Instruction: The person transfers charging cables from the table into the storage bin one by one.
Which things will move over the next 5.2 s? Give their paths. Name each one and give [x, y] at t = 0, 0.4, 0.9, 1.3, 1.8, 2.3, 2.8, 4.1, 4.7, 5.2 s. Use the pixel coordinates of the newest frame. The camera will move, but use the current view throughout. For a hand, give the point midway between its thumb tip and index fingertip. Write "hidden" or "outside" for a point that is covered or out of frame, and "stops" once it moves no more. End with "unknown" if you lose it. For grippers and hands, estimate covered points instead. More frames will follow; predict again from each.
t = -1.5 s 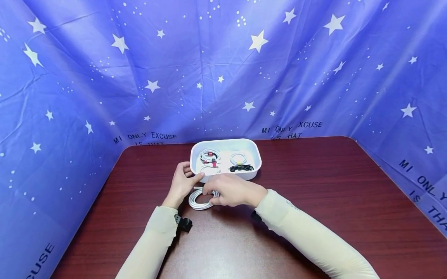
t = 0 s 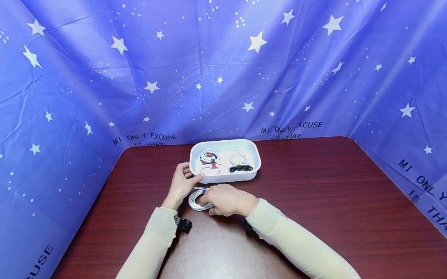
coiled white charging cable with blue tie: [202, 199] [204, 200] [205, 200] [205, 200] [206, 200] [207, 200] [208, 198] [209, 189] [212, 180] [219, 167]
right hand: [214, 213] [216, 213] [216, 211] [216, 209] [216, 208] [217, 209] [219, 205] [220, 196] [224, 187] [230, 175]

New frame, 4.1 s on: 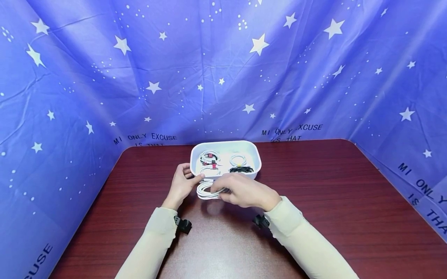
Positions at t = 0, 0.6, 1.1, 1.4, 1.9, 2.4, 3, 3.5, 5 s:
coiled white charging cable with blue tie: [210, 189] [213, 181] [220, 168] [224, 162] [229, 156] [232, 153] [234, 154] [236, 157] [237, 159]
right hand: [221, 197] [225, 188] [231, 175] [235, 170] [240, 163] [241, 159] [242, 158] [243, 160] [246, 163]

